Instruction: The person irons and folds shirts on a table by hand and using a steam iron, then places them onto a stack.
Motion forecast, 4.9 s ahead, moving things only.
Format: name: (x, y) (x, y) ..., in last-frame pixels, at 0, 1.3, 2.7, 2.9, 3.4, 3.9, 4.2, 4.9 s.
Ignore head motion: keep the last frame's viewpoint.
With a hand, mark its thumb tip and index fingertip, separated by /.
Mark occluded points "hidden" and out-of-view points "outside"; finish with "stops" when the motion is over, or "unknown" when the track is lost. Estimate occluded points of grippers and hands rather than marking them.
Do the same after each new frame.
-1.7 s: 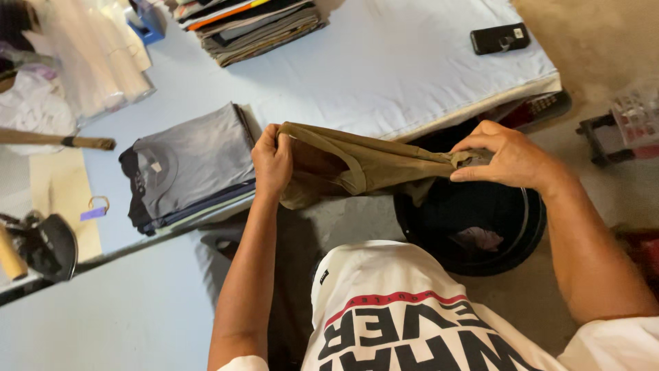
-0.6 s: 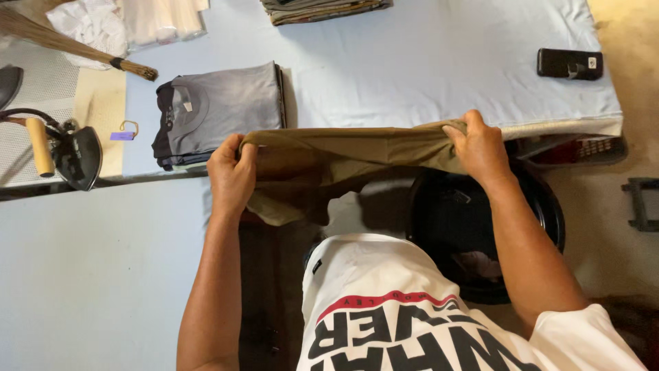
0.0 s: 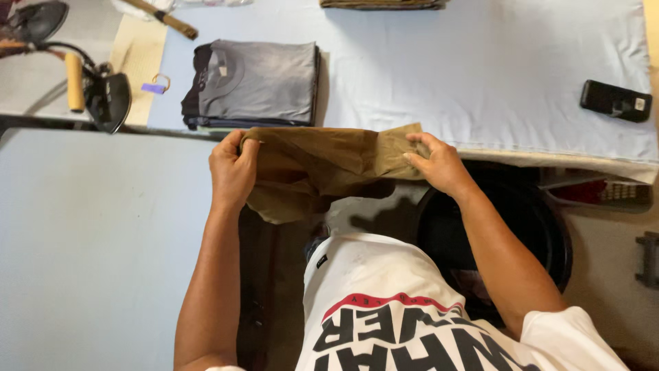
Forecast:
olive green T-shirt: (324, 167) (52, 302) (114, 276) (112, 273) (98, 271) (102, 263) (92, 267) (96, 266)
left hand: (251, 139)/(256, 144) outside (88, 245)/(95, 256) (90, 241)/(87, 255) (65, 239)/(55, 245) (80, 231)/(56, 230) (120, 185)/(118, 173) (134, 178)/(126, 165)
right hand: (414, 149)/(417, 130) (74, 177)/(78, 168) (115, 171)/(127, 170) (118, 178)/(123, 173) (109, 181)/(117, 177) (101, 163)/(107, 155) (125, 181)/(134, 177) (140, 186)/(150, 182)

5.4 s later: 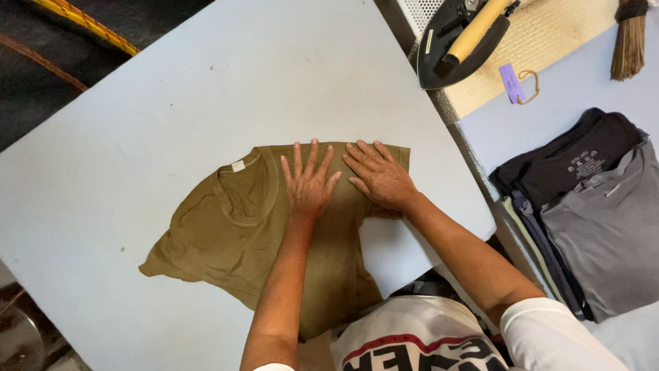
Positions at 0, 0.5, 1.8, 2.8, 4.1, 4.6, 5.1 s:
black steam iron with wooden handle: (461, 43) (461, 43) (461, 43) (404, 170) (404, 194) (429, 148) (488, 42)
left hand: (339, 173)/(328, 146) (273, 161)/(255, 159) (373, 197)/(366, 189) (277, 156)/(263, 164) (382, 245)/(381, 238) (355, 263)/(352, 253) (347, 272)/(341, 261)
right hand: (352, 179)/(345, 155) (332, 170)/(321, 152) (379, 210)/(388, 157) (411, 173)/(416, 156) (404, 200)/(401, 192) (412, 154)/(422, 143) (459, 28)/(488, 9)

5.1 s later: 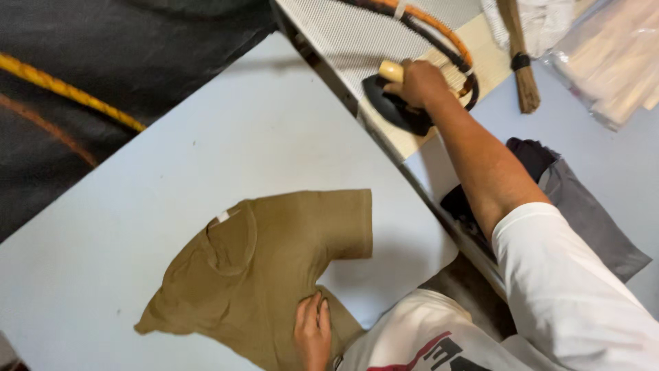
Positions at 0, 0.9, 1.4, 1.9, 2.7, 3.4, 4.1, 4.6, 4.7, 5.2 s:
olive green T-shirt: (266, 276) (243, 340) outside outside (232, 223) (239, 232) (239, 217) (239, 220) (235, 219) (237, 226)
black steam iron with wooden handle: (406, 101) (383, 127) stops
left hand: (324, 305)/(317, 295) (235, 282)/(222, 270) outside outside (265, 305)/(253, 301) (270, 335)/(267, 334) (276, 325)/(270, 319) (278, 323)/(269, 314) (276, 325)/(267, 316) (344, 312)/(332, 290)
right hand: (386, 91)/(407, 75) outside outside (230, 312)/(225, 326) (354, 244)/(362, 231) (374, 271)/(379, 263) (355, 213)/(362, 211) (375, 268)/(387, 270) (378, 269)/(391, 269) (350, 238)/(351, 219)

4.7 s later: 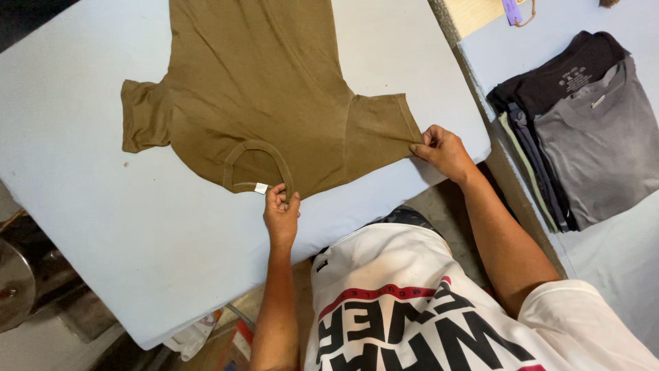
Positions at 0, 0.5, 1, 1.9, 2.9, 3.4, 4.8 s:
olive green T-shirt: (257, 88) (260, 94) (257, 86) (272, 101) (272, 101) (272, 101) (263, 94)
black steam iron with wooden handle: outside outside outside outside (389, 120) (347, 198) outside
left hand: (298, 196)/(287, 188) (374, 186)/(365, 161) (395, 151)/(394, 129) (388, 168)/(383, 155) (293, 208)/(286, 205) (288, 205)/(290, 207) (288, 198)/(281, 203)
right hand: (415, 148)/(428, 150) (392, 110)/(397, 88) (401, 99)/(409, 88) outside (384, 108)/(402, 98) (344, 206)/(341, 194) outside

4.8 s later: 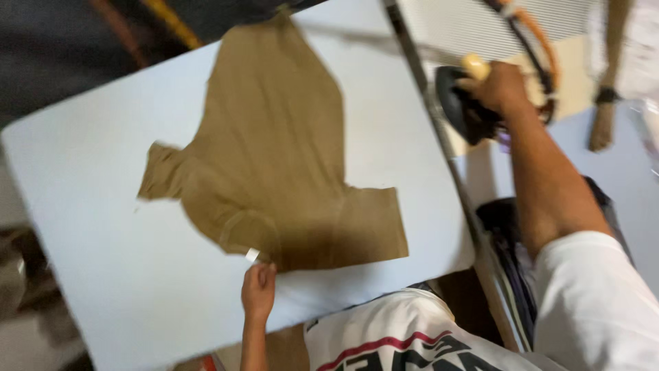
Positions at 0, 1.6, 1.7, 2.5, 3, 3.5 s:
olive green T-shirt: (273, 160) (327, 176) (277, 172) (246, 178) (264, 183) (254, 189)
black steam iron with wooden handle: (468, 101) (469, 84) stops
left hand: (273, 266)/(267, 269) (223, 286)/(224, 295) (188, 279)/(195, 282) (185, 292)/(192, 298) (246, 200)/(241, 194) (324, 77)/(321, 80)
right hand: (461, 85)/(489, 81) (220, 63)/(220, 46) unknown

